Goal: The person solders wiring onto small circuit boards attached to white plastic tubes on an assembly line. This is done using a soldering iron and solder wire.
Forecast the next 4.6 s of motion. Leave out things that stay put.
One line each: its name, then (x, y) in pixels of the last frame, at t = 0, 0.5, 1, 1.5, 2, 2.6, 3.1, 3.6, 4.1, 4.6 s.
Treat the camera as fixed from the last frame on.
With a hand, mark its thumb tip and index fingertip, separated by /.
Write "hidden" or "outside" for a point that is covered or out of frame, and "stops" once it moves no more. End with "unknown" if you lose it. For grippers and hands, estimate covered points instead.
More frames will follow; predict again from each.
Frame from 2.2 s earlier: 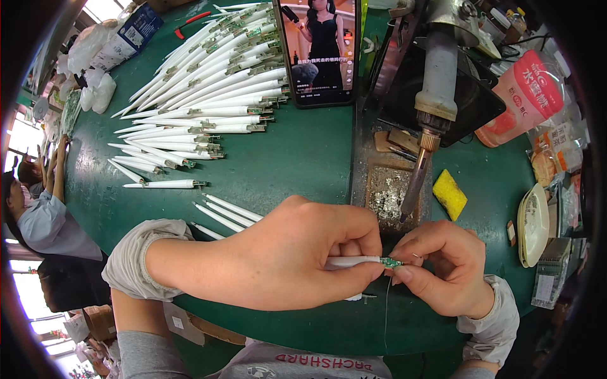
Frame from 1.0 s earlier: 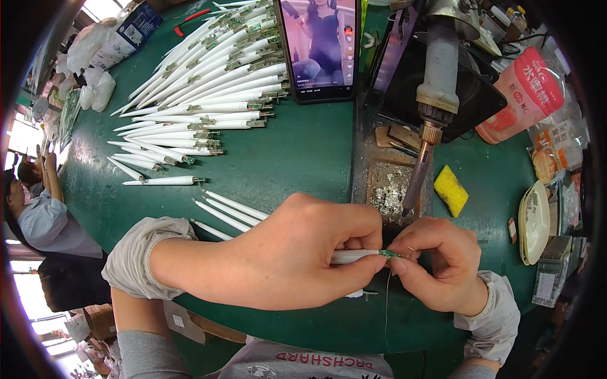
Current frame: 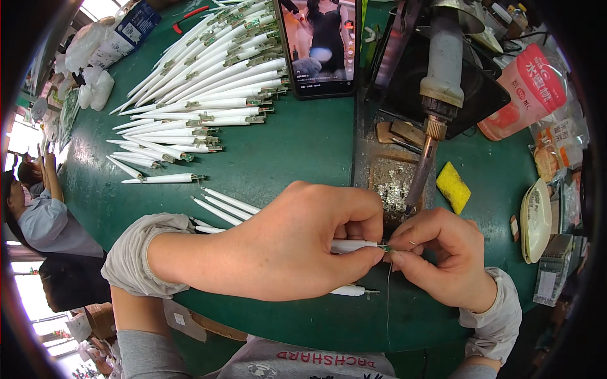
white tube with circuit board: (351, 246) (372, 227) (400, 217) (393, 215) (398, 241) (396, 238) (396, 236) (400, 222) (406, 220) (398, 215)
solder wire: (388, 286) (393, 279) (397, 283) (401, 280) (399, 295) (401, 297) (401, 282) (405, 286) (403, 284) (400, 281)
left hand: (369, 257)/(366, 246) (377, 244)/(372, 234) (390, 225)/(381, 221) (379, 220)/(372, 221) (385, 248)/(381, 246) (381, 249)/(380, 241) (377, 248)/(376, 241) (385, 233)/(381, 226) (384, 235)/(382, 225) (386, 224)/(383, 221)
right hand: (391, 255)/(397, 244) (419, 234)/(422, 217) (423, 231)/(429, 220) (412, 235)/(422, 220) (400, 261)/(402, 250) (399, 253)/(403, 243) (418, 237)/(428, 219) (416, 236)/(431, 226) (415, 231)/(431, 222) (414, 229)/(425, 218)

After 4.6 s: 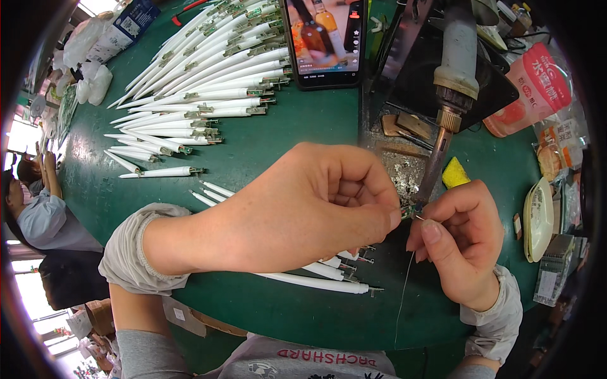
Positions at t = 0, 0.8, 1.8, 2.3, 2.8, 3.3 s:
white tube with circuit board: (406, 211) (355, 228) (335, 244) hidden hidden hidden
bunch of white tubes: (313, 271) (313, 271) (313, 271) (303, 270) (282, 343) (223, 285)
solder wire: (406, 280) (417, 280) (439, 283) (462, 273) (457, 300) (419, 330)
yellow sponge: (455, 173) (455, 173) (455, 173) (454, 180) (456, 201) (381, 234)
left hand: (394, 220)/(390, 217) (372, 243)/(374, 228) (355, 255)/(364, 239) (309, 282)/(328, 235) (283, 320)/(299, 308) (227, 295)/(224, 281)
right hand: (421, 226)/(432, 214) (432, 221)/(439, 212) (444, 211)/(446, 213) (465, 197)/(475, 178) (465, 215)/(477, 205) (405, 239)/(413, 228)

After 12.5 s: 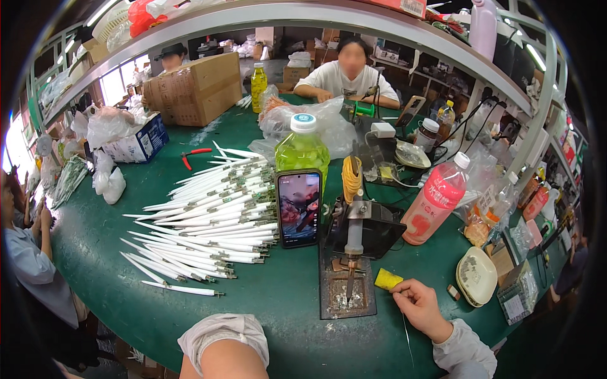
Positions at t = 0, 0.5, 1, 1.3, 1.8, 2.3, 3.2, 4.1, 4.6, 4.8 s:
solder wire: (407, 334) (408, 340) (409, 330) (402, 340) (361, 376) (362, 362) (364, 355) (363, 357) (367, 360) (361, 350)
white tube with circuit board: (182, 289) (182, 289) (182, 289) (182, 289) (308, 341) (332, 337) (328, 339) (325, 335) (325, 331) (325, 326)
right hand: (394, 299)/(393, 295) (396, 298)/(395, 295) (403, 290)/(403, 288) (391, 300)/(390, 298) (348, 350)/(344, 337) (359, 337)/(356, 328) (357, 335)/(358, 327) (354, 336)/(356, 325) (357, 333)/(357, 324) (366, 327)/(365, 316)

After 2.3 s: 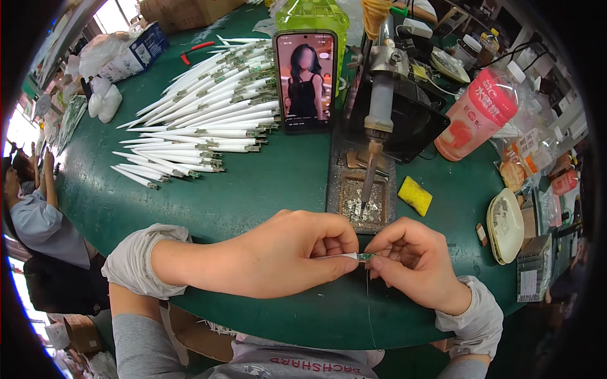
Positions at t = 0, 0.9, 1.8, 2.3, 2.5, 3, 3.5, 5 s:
solder wire: (369, 301) (373, 293) (372, 293) (376, 300) (371, 283) (368, 275) stops
white tube with circuit board: (337, 258) (331, 259) (327, 252) (328, 246) (328, 239) (328, 224) stops
left hand: (348, 270)/(345, 257) (348, 267)/(341, 257) (344, 260)/(340, 251) (346, 251)/(340, 245) (347, 244)/(341, 238) (347, 230)/(341, 225) stops
right hand: (372, 264)/(369, 249) (370, 260)/(374, 249) (366, 260)/(370, 245) (370, 256)/(372, 244) (383, 250)/(383, 234) (380, 229)/(389, 224) (382, 226)/(392, 219) (382, 226)/(388, 216)

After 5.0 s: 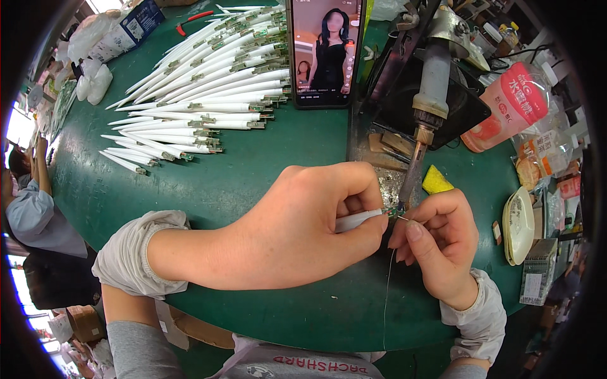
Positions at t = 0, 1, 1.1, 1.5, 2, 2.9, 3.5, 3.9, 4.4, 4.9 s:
solder wire: (388, 280) (399, 280) (400, 280) (396, 283) (397, 297) (389, 293) (387, 284) stops
white tube with circuit board: (351, 222) (346, 234) (244, 243) (344, 279) stops
white tube with circuit board: hidden hidden hidden hidden (340, 182) (345, 243) (347, 224) (346, 224) (344, 219) (348, 216)
left hand: (372, 227)/(365, 221) (362, 244)/(357, 232) (356, 269)/(355, 257) (277, 153)/(278, 139) (283, 178)/(305, 166) (368, 255)/(360, 248) (369, 231)/(361, 225) (368, 231)/(361, 224) (366, 227)/(358, 220) (373, 226)/(365, 217)
right hand: (410, 226)/(417, 214) (411, 218)/(418, 214) (412, 220)/(418, 215) (405, 223)/(412, 220) (400, 251)/(411, 236) (411, 239)/(413, 217) (410, 228)/(420, 223) (410, 230)/(419, 222) (408, 229)/(416, 220) (408, 227)/(416, 217)

